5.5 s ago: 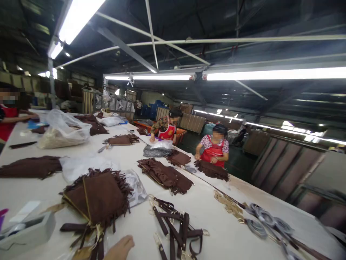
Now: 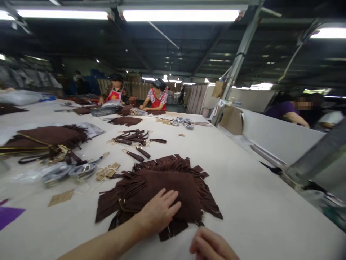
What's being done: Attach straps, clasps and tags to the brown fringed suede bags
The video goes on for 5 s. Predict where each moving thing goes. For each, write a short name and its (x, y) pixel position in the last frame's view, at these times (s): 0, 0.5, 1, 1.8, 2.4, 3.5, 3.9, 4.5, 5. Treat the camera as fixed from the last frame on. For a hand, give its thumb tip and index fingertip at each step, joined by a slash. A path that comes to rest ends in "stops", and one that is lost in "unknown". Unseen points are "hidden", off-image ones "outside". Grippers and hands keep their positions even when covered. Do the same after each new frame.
brown fringed suede bag: (159, 191) (145, 189) (142, 184) (159, 190) (159, 190) (159, 190) (159, 190) (155, 189) (155, 190)
brown wrist strap with gold clasp: (135, 156) (135, 156) (141, 154) (176, 205) (200, 241) outside outside (245, 251) (234, 238)

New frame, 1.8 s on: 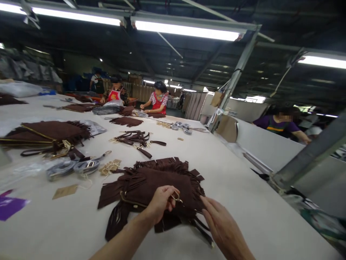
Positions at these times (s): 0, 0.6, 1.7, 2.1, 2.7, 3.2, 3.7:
brown wrist strap with gold clasp: (176, 199) (197, 228) (225, 249) (244, 243) (234, 236) (225, 226) (222, 221)
left hand: (177, 187)/(179, 194) (183, 210)/(184, 211) (196, 221)/(194, 233) (198, 215)/(200, 216) (192, 217)/(192, 211) (192, 219)/(192, 213) (189, 218)/(191, 213)
right hand: (201, 211)/(197, 197) (189, 223)/(183, 224) (202, 243)/(200, 240) (216, 231)/(213, 229) (207, 234)/(205, 233) (201, 225)/(198, 224) (197, 218)/(196, 219)

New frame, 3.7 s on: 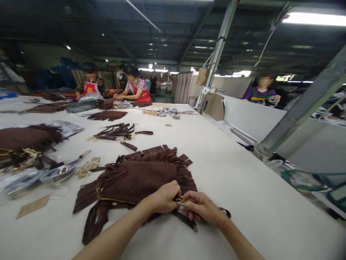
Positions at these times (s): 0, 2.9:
brown wrist strap with gold clasp: (204, 208) (235, 189)
brown wrist strap with gold clasp: (128, 145) (187, 198)
left hand: (177, 205)/(178, 200) (168, 195)/(176, 196)

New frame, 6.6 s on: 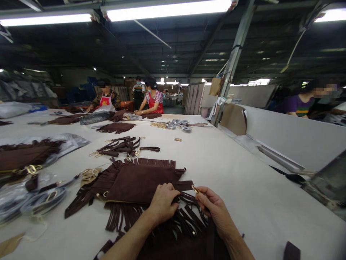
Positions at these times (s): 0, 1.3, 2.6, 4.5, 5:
brown fringed suede bag: (142, 183) (140, 184) (138, 183) (127, 185) (126, 180)
brown wrist strap with gold clasp: (208, 217) (189, 207) (183, 211) hidden hidden
brown wrist strap with gold clasp: hidden hidden hidden (122, 153) (130, 154)
left hand: (178, 205)/(182, 199) (177, 195)/(175, 203) (171, 197)/(176, 203) (124, 175)/(129, 175) (142, 150)/(141, 150)
right hand: (198, 193)/(194, 192) (180, 207)/(178, 201) (179, 211)/(176, 213) unknown

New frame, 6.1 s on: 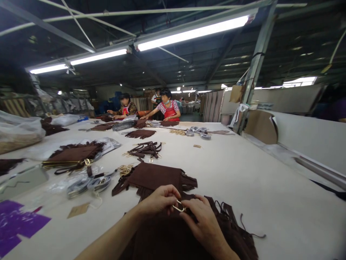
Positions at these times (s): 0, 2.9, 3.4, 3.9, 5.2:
brown fringed suede bag: (155, 177) (168, 159) (163, 193) (159, 192) (156, 191)
brown wrist strap with gold clasp: (187, 209) hidden (209, 216) (222, 203) hidden
left hand: (177, 204)/(179, 200) (157, 154)/(163, 152) (139, 218)/(141, 221) (197, 218)/(195, 210) (188, 211)/(195, 211)

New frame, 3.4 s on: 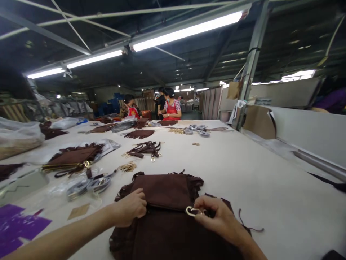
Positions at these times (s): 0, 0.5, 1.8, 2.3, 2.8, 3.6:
brown fringed suede bag: (161, 191) (157, 191) stops
brown wrist strap with gold clasp: (204, 212) (218, 200) hidden hidden (199, 211) (202, 209)
left hand: (138, 217)/(140, 220) (195, 215)/(193, 208) (186, 208)/(194, 208) unknown
right hand: (197, 216)/(197, 216) (209, 202)/(210, 202) unknown

